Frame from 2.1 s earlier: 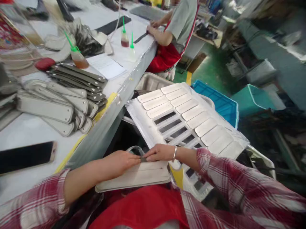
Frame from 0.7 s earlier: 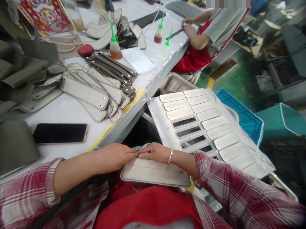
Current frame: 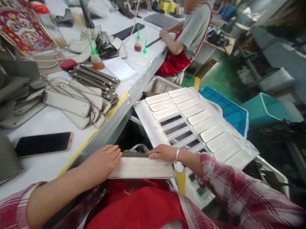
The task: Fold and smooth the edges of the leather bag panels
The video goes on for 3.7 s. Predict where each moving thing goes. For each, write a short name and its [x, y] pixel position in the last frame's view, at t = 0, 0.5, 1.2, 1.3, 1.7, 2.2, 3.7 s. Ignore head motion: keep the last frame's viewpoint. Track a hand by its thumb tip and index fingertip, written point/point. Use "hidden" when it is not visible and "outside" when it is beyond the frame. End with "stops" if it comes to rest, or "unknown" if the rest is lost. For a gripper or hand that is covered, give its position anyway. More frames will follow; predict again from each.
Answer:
left hand: [113, 163]/[123, 156] [159, 184]/[160, 181] [160, 181]/[161, 181] [160, 180]/[160, 180] [161, 177]/[160, 177] [160, 175]/[158, 175] [147, 169]/[144, 172]
right hand: [151, 157]/[147, 156] [174, 187]/[170, 182] [173, 183]/[168, 182] [173, 183]/[168, 182] [172, 182]/[171, 181] [168, 175]/[165, 187] [153, 168]/[150, 179]

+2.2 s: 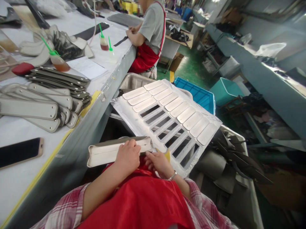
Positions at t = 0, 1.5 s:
left hand: [138, 152]/[138, 153] [126, 149]/[124, 153]
right hand: [146, 151]/[145, 161] [132, 148]/[131, 157]

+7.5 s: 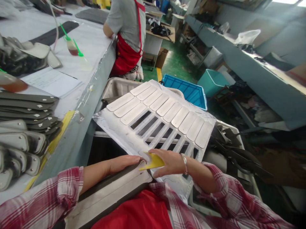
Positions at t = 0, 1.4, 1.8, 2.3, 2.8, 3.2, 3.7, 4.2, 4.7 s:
olive leather bag with white base panel: [110, 193] [109, 190] [111, 194] [112, 195] [113, 196] [113, 196] [109, 200] [110, 199] [114, 204]
yellow plastic scraper: [155, 162] [151, 159] [152, 161] [150, 160] [149, 161] [147, 160] [143, 162] [132, 163] [149, 155]
left hand: [140, 159]/[147, 161] [134, 145]/[142, 151] [139, 157]/[138, 170] [139, 162]/[140, 172] [139, 163]/[140, 173] [138, 165]/[141, 172] [133, 167]/[137, 168] [123, 172]/[123, 175] [130, 165]/[131, 160]
right hand: [155, 172]/[149, 151] [139, 150]/[146, 154] [137, 154]/[144, 157] [136, 157]/[143, 158] [135, 157]/[142, 158] [133, 158]/[140, 159] [127, 161]/[135, 160] [113, 166]/[120, 163] [138, 149]/[144, 149]

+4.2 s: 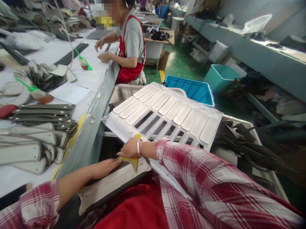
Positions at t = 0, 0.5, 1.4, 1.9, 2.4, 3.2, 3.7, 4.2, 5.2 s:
olive leather bag with white base panel: [115, 181] [117, 185] [117, 183] [118, 180] [121, 180] [123, 179] [124, 183] [122, 180] [119, 181]
yellow plastic scraper: [133, 155] [148, 147] [152, 154] [148, 154] [162, 157] [150, 144] [155, 152] [171, 157] [160, 170]
left hand: [124, 160]/[126, 165] [129, 154]/[132, 152] [143, 152]/[140, 160] [141, 154]/[138, 163] [139, 149]/[143, 152] [145, 154]/[143, 159] [149, 158]/[147, 158] [146, 154]/[146, 157] [150, 172]/[146, 150]
right hand: [117, 156]/[123, 155] [137, 141]/[144, 143] [140, 149]/[143, 150] [137, 152]/[140, 152] [154, 148]/[160, 152] [136, 150]/[141, 148] [141, 154]/[146, 153] [166, 149]/[168, 159] [159, 174]/[159, 167]

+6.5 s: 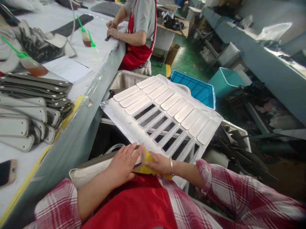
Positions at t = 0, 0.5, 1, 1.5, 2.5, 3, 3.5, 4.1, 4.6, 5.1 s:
yellow plastic scraper: [149, 164] [146, 168] [151, 175] [150, 170] [154, 136] [147, 136] [147, 134] [148, 131] [153, 130] [127, 131]
left hand: [137, 172]/[143, 145] [138, 172]/[139, 143] [133, 180]/[134, 149] [148, 162]/[143, 142] [140, 171]/[137, 149] [140, 170]/[140, 149] [140, 170]/[138, 149] [140, 169]/[138, 148] [140, 171]/[137, 149] [134, 180]/[130, 154]
right hand: [144, 163]/[147, 161] [140, 161]/[143, 161] [146, 176]/[148, 171] [144, 169]/[147, 168] [144, 135]/[143, 139] [136, 138]/[138, 142] unknown

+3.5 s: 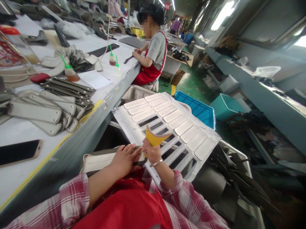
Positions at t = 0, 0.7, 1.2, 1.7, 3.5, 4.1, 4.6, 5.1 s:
yellow plastic scraper: [152, 134] [152, 133] [156, 133] [136, 130] [85, 137] [87, 141] [91, 141] [99, 141]
left hand: [140, 167]/[141, 148] [141, 166]/[141, 147] [140, 167]/[140, 147] [136, 171]/[135, 149] [82, 152]/[93, 155] [81, 155]/[94, 160] [85, 155]/[93, 165] [87, 151]/[94, 162]

